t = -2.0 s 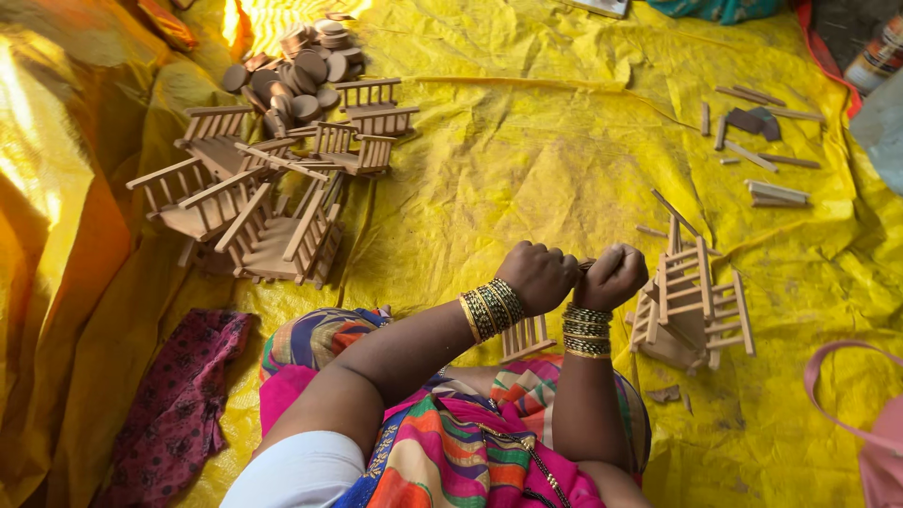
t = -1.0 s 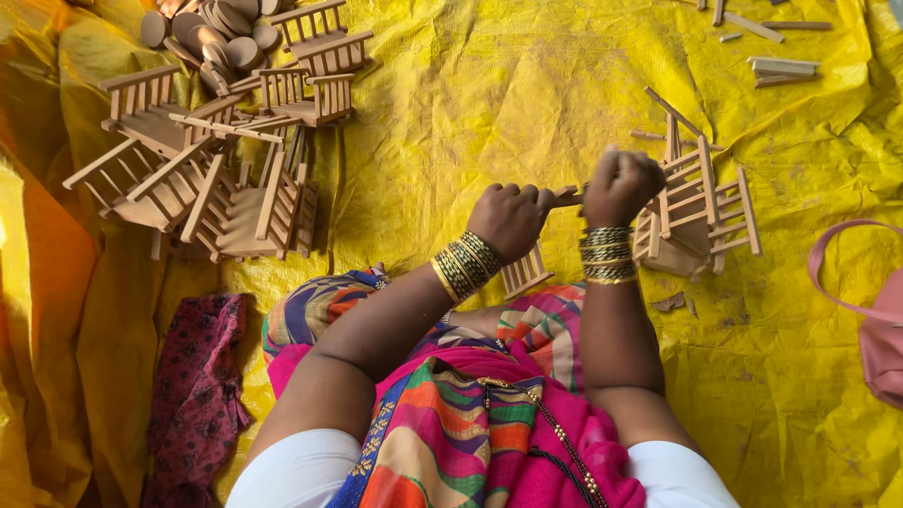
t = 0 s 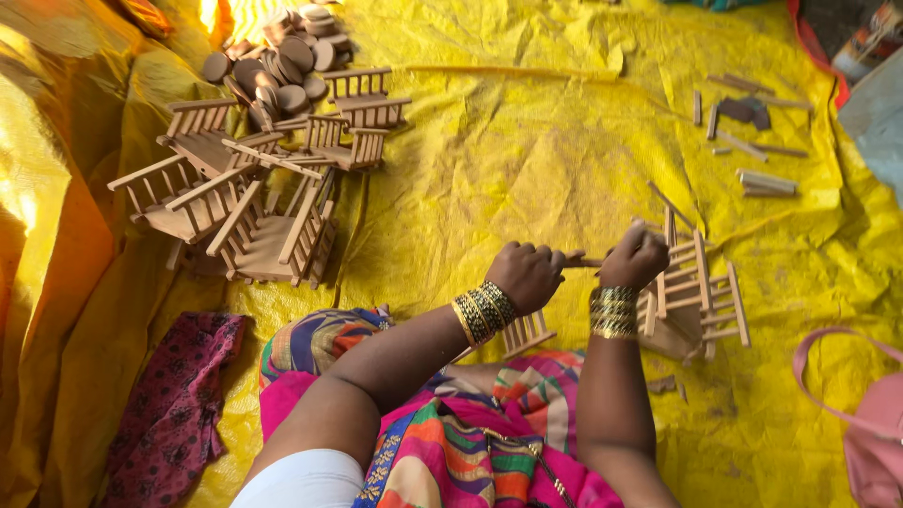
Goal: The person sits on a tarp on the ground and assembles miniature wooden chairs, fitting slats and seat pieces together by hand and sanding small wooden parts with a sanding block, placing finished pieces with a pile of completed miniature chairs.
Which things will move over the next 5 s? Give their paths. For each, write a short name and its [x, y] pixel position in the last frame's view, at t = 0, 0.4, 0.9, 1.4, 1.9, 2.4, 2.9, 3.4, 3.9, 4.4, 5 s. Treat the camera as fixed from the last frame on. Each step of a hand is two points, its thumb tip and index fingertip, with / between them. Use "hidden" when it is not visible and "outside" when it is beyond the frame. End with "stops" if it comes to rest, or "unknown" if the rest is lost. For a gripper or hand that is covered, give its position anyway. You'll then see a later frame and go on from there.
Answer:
small dark sandpaper piece: [593, 269] [596, 267] [600, 264] hidden hidden hidden hidden hidden [608, 265] [580, 258] [583, 252]
left hand: [560, 282]/[550, 264] [558, 278]/[547, 264] [555, 282]/[544, 267] [552, 281]/[543, 270] [557, 278]/[540, 269] [555, 277]/[537, 271] [558, 277]/[538, 272] [557, 277]/[539, 271] [547, 270]/[529, 269] [545, 269]/[524, 266] [576, 255]/[562, 248]
right hand: [633, 224]/[619, 242] [616, 223]/[610, 241] [627, 223]/[611, 250] [619, 224]/[608, 244] [612, 218]/[602, 243] [626, 221]/[612, 226] [614, 212]/[602, 221] [611, 209]/[602, 219] [643, 201]/[628, 214] [608, 207]/[602, 233] [603, 219]/[600, 238]

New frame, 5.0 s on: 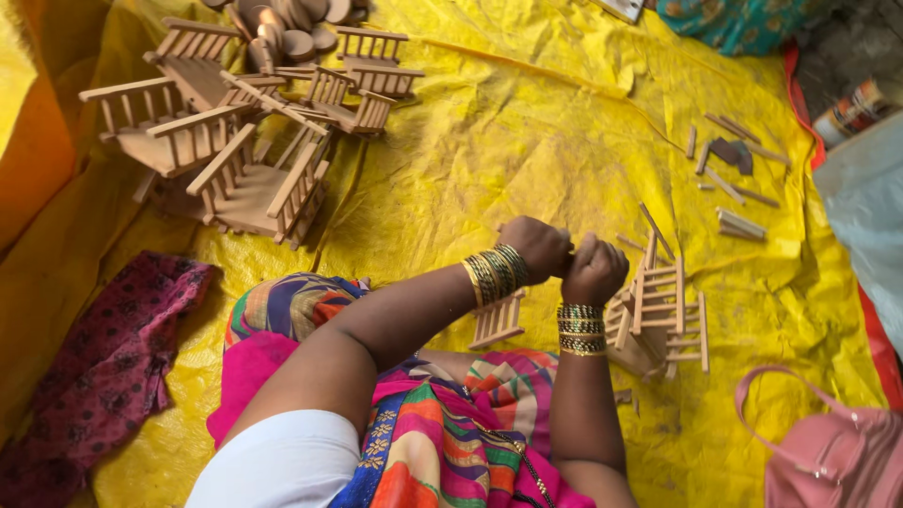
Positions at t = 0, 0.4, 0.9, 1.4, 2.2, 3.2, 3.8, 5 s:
miniature wooden cart with railings and T-shaped yoke: [499, 313] [498, 311] [499, 310] [490, 297] [480, 285] stops
small dark sandpaper piece: [571, 260] [592, 267] [611, 273] [576, 251] [495, 218] hidden hidden hidden
left hand: [564, 261]/[551, 252] [559, 249]/[548, 245] [559, 247]/[548, 240] [570, 259]/[556, 253] [492, 218]/[478, 214] [497, 220]/[472, 216] [491, 216]/[470, 223] [466, 189]/[453, 203]
right hand: [597, 230]/[589, 249] [633, 232]/[617, 248] [663, 248]/[636, 259] [614, 217]/[605, 235] [591, 226]/[573, 250] [572, 220]/[559, 243] [571, 221]/[561, 247] [587, 226]/[574, 251]

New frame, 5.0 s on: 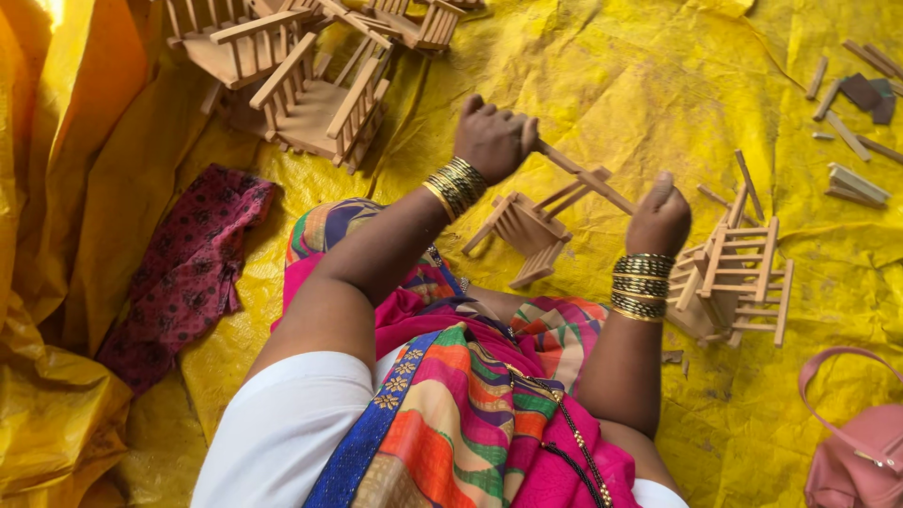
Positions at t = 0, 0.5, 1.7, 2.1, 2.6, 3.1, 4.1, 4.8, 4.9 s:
miniature wooden cart with railings and T-shaped yoke: [531, 226] [543, 243] [526, 227] [531, 232] [527, 227] [529, 229] [527, 228] [542, 231] [555, 231]
left hand: [535, 120]/[518, 135] [595, 171]/[567, 173] [549, 145]/[528, 148] [571, 164]/[551, 167] [543, 135]/[527, 143] [571, 156]/[554, 155] [558, 152]/[538, 154] [459, 104]/[446, 135] [413, 106]/[417, 139]
right hand: [668, 172]/[646, 200] [667, 182]/[643, 210] [658, 173]/[633, 203] [659, 178]/[633, 208] [664, 174]/[639, 203] [664, 177]/[637, 209] [660, 180]/[635, 211] [709, 219]/[679, 241] [733, 237]/[701, 252]

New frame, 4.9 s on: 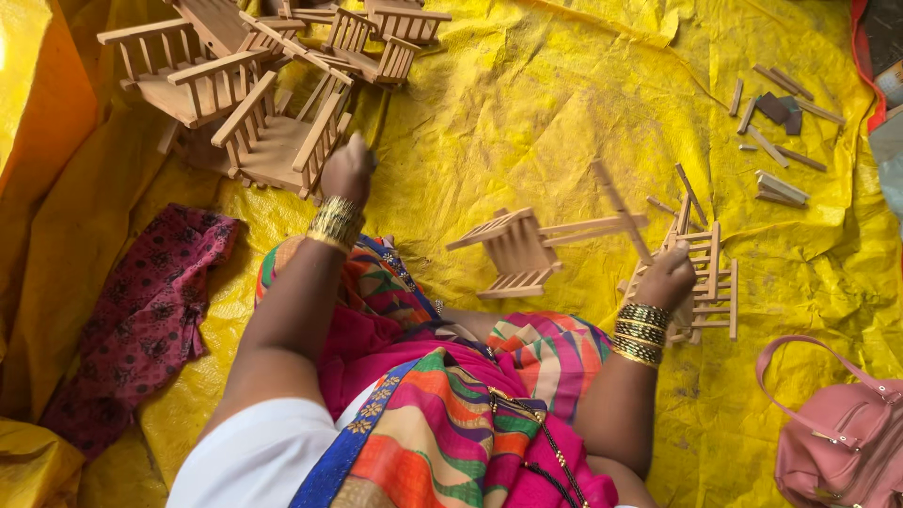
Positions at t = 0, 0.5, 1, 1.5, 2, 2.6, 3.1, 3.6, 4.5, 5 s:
miniature wooden cart with railings and T-shaped yoke: [522, 248] [546, 248] [549, 254] [545, 246] [486, 222] [476, 232] [477, 232] [475, 241] stops
small dark sandpaper piece: hidden [442, 238] [487, 309] [498, 287] [467, 255] [476, 285] [522, 254] [517, 263] [513, 262] [491, 261]
left hand: [376, 137]/[381, 168] [428, 192]/[457, 225] [519, 289]/[513, 280] [514, 257]/[514, 278] [462, 229]/[459, 240] [470, 246]/[478, 263] [462, 258]/[466, 233] [466, 278]/[462, 271] [453, 288]/[467, 277] [460, 287]/[458, 280]
right hand: [683, 242]/[657, 259] [681, 267]/[678, 282] [686, 281]/[679, 298] [673, 273]/[672, 284] [611, 247]/[600, 268] [486, 275]/[488, 265] [523, 264]/[522, 241] [514, 269]/[516, 239] [508, 268]/[514, 238] [500, 274]/[490, 250]

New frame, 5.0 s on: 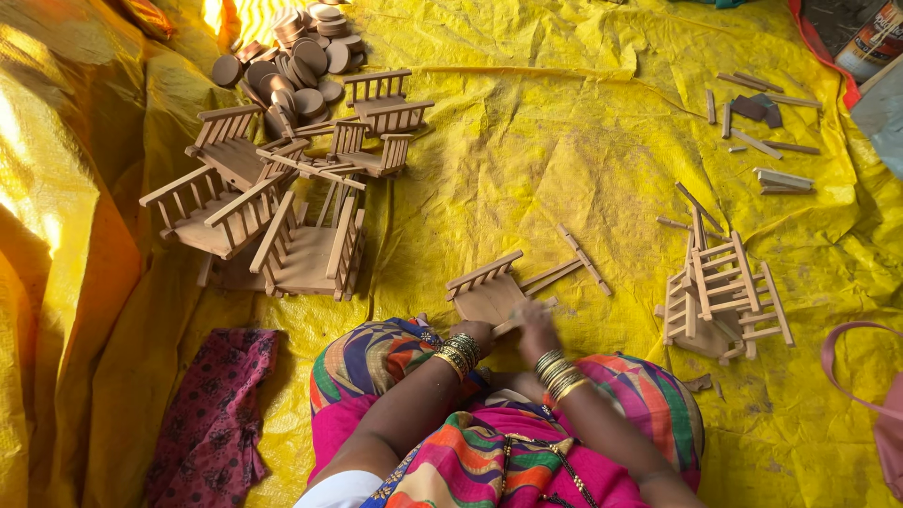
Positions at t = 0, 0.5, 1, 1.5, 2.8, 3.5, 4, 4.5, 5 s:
small dark sandpaper piece: [521, 312] [528, 306] [532, 299] [539, 298] [502, 324] [527, 308] [527, 304] [532, 306] [538, 300]
right hand: [532, 323]/[517, 302] [531, 319]/[525, 284] [535, 311]/[535, 279] [534, 311]/[535, 277] [510, 339]/[501, 309] [534, 322]/[527, 291] [534, 323]/[527, 292] [539, 319]/[532, 291] [543, 314]/[539, 283]

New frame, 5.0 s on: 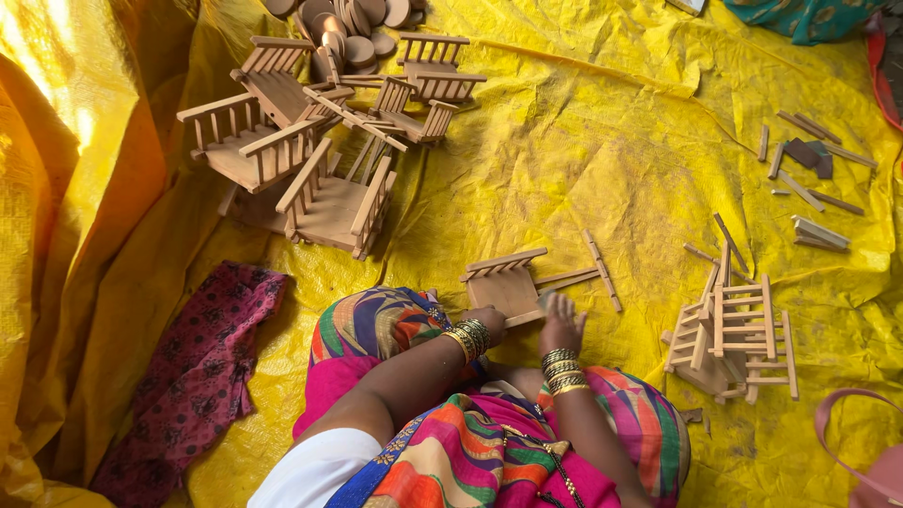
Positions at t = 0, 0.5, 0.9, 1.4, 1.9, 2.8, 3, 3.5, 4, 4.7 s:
small dark sandpaper piece: [546, 301] [545, 301] [528, 310] [519, 311] [516, 314] [527, 305] [509, 319] [506, 319] [511, 320] [539, 309]
right hand: [548, 315]/[550, 283] [549, 316]/[550, 283] [539, 322]/[538, 290] [529, 324]/[529, 291] [529, 327]/[528, 292] [535, 327]/[534, 292] [525, 333]/[521, 300] [521, 330]/[513, 299] [523, 336]/[519, 304] [543, 328]/[548, 297]

